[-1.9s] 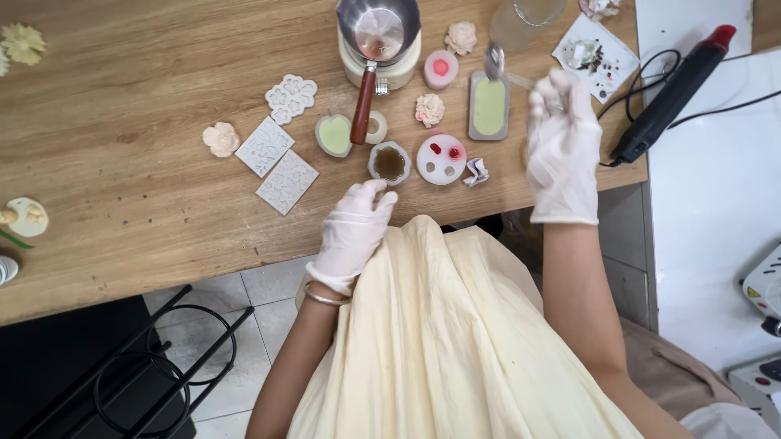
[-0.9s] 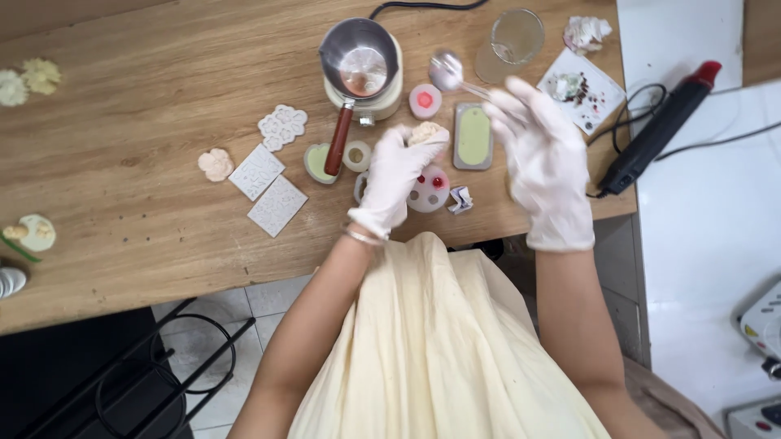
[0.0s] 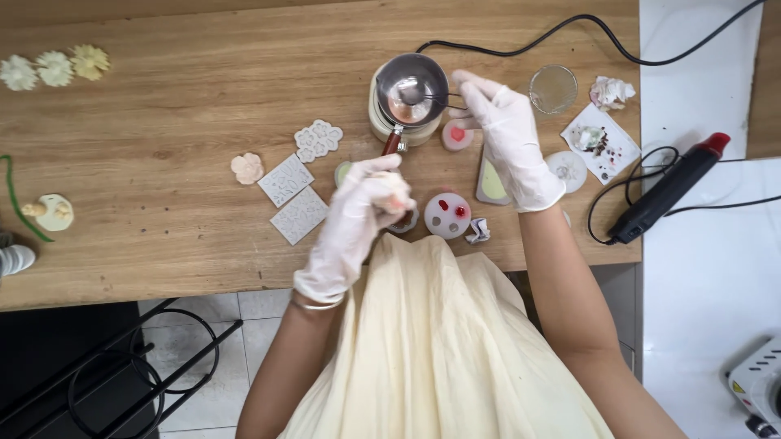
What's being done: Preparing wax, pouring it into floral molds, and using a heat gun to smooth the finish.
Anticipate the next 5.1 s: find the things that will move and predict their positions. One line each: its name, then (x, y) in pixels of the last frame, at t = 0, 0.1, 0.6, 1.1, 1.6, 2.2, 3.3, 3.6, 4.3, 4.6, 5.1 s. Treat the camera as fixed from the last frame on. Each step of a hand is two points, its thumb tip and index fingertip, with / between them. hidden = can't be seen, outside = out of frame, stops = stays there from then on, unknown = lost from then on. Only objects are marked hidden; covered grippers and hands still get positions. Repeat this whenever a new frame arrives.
pale pink wax flower with red spot: (392, 195) (362, 191) (328, 212) (347, 226) (344, 221) stops
round white four-cavity mold: (447, 215) (447, 215) (447, 215) (447, 215) (447, 215) (447, 215) (474, 209) (473, 206) (472, 207) (470, 208) (470, 215)
small crumpled white and purple wrapper: (477, 230) (477, 230) (477, 230) (477, 230) (477, 230) (477, 230) (477, 230) (477, 230) (519, 211) (522, 208) (506, 214)
left hand: (392, 182)/(395, 160) (361, 184)/(364, 167) (344, 217)/(317, 201) (369, 240)/(337, 194) (359, 227)/(332, 195) (356, 214)/(343, 197) (472, 232)/(481, 179) (469, 225)/(480, 184) (469, 224)/(471, 189) (467, 222)/(468, 192) (470, 225)/(470, 198)
right hand: (467, 93)/(458, 80) (488, 92)/(483, 74) (449, 162)/(470, 119) (459, 162)/(487, 125) (479, 171)/(475, 160) (440, 120)/(461, 81) (537, 235)/(533, 230) (523, 238)/(522, 233) (507, 212)/(529, 209) (520, 214)/(539, 206) (523, 204)/(540, 197)

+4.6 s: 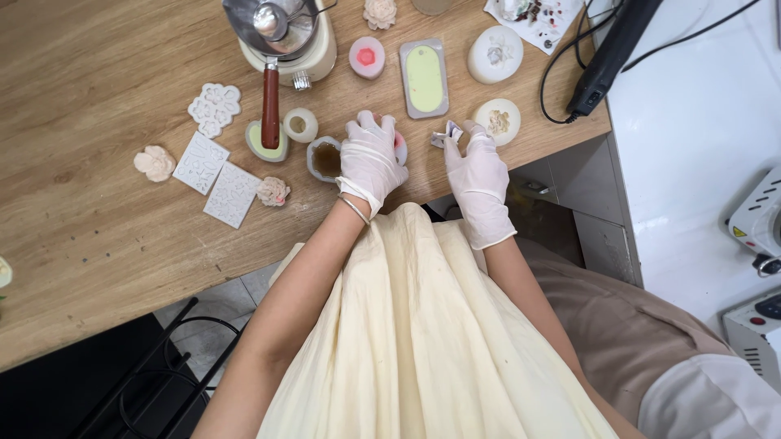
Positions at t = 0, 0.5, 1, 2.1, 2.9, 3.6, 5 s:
metal spoon with wire handle: (290, 16) (290, 16) (302, 36) (305, 21) (308, 48) stops
round white four-cavity mold: (394, 150) (397, 158) (384, 166) stops
small crumpled white and purple wrapper: (447, 134) (426, 157) stops
left hand: (396, 166)/(386, 133) (399, 169)/(390, 138) (358, 174)/(331, 132) (291, 189)/(273, 172) (364, 123)/(352, 120) (368, 126)/(352, 111) (365, 123)/(361, 108)
right hand: (446, 142)/(467, 125) (445, 130)/(463, 115) (304, 16)/outside (333, 41)/(294, 22) (391, 134)/(405, 142) (385, 131)/(402, 138) (379, 136)/(399, 137)

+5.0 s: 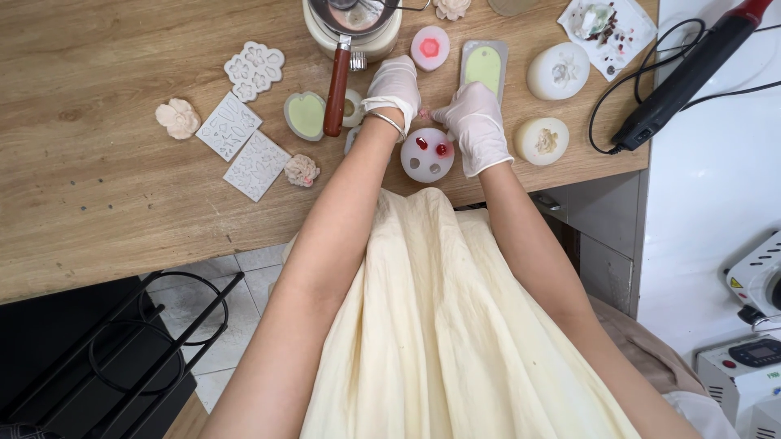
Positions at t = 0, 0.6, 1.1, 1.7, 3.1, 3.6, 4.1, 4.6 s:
left hand: (410, 97)/(408, 79) (413, 99)/(409, 90) (407, 102)/(402, 99) (356, 180)/(350, 176) (294, 223)/(290, 224) (294, 223)/(292, 224) (296, 223)/(293, 224) (292, 228)/(289, 229)
right hand: (426, 115)/(447, 121) (432, 107)/(443, 100) (425, 113)/(417, 100) (430, 112)/(419, 113) (425, 102)/(431, 90) (425, 105)/(444, 84) (419, 105)/(434, 86) (421, 80)/(439, 71)

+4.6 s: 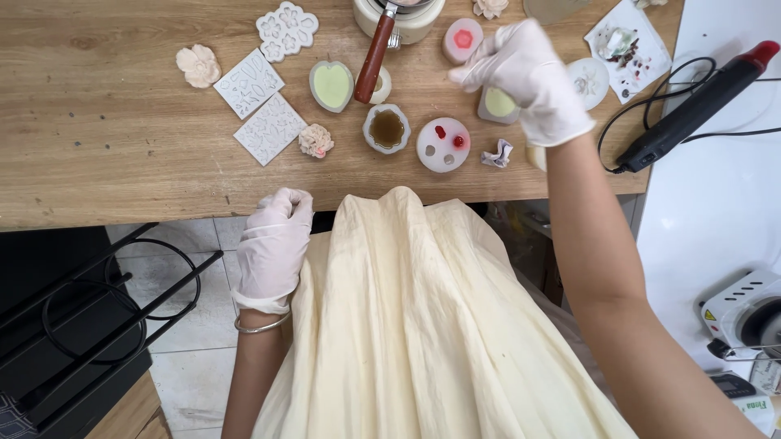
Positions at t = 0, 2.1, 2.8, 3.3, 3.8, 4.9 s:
steel saucepan with wooden handle: (390, 15) (390, 15) (390, 15) (390, 15) (390, 15) outside
metal spoon with wire handle: outside outside outside (384, 5) outside outside
left hand: (308, 200)/(303, 201) (301, 203)/(298, 206) (419, 63)/(420, 69) (397, 66)/(402, 62) (399, 75)/(408, 68) (372, 68)/(372, 112)

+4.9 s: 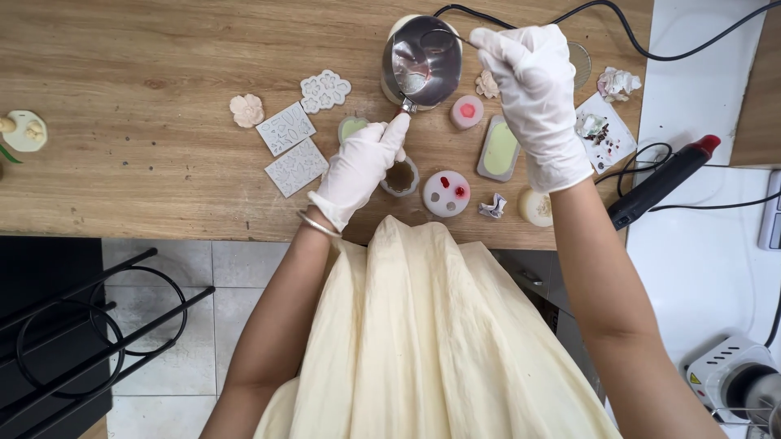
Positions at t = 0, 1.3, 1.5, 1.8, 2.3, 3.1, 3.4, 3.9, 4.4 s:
steel saucepan with wooden handle: (423, 63) (480, 107) (484, 127) (492, 151) (500, 166) (504, 168) stops
metal spoon with wire handle: (451, 39) (494, 108) (504, 130) (509, 164) (509, 188) hidden hidden hidden hidden
left hand: (404, 119)/(399, 155) (426, 163)/(410, 162) (430, 171)/(413, 166) (436, 178)/(417, 171) (444, 178)/(423, 169) (447, 175)/(426, 162) (446, 175)/(426, 161) (447, 173)/(435, 160) (452, 173)/(434, 157)
right hand: (483, 51)/(478, 34) (523, 131)/(519, 117) (526, 158)/(524, 141) (523, 185)/(527, 171) (526, 204)/(529, 185) (518, 207)/(525, 190) (518, 211)/(524, 191) (507, 214)/(514, 202) (508, 216)/(514, 204)

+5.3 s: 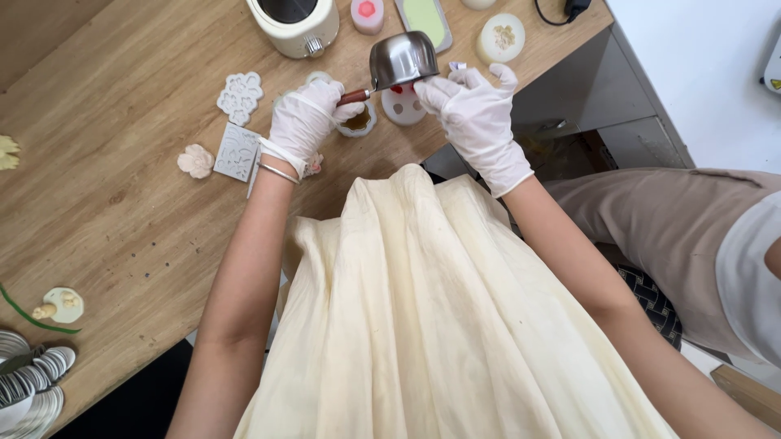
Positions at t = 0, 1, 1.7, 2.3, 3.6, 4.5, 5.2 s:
steel saucepan with wooden handle: (403, 61) (402, 61) (401, 55) (393, 51) (398, 49) (377, 30) (334, 81)
metal spoon with wire handle: hidden (411, 83) (413, 78) (412, 73) (425, 76) (420, 64) (423, 89)
left hand: (361, 104)/(336, 101) (359, 106)/(334, 102) (360, 103)/(336, 101) (357, 103)/(338, 104) (366, 100)/(348, 97) (355, 93)/(339, 103) (333, 146)/(357, 176)
right hand: (435, 98)/(426, 87) (435, 99)/(422, 92) (432, 99)/(426, 92) (433, 104)/(426, 90) (447, 93)/(441, 75) (458, 98)/(449, 76) (435, 48)/(411, 44)

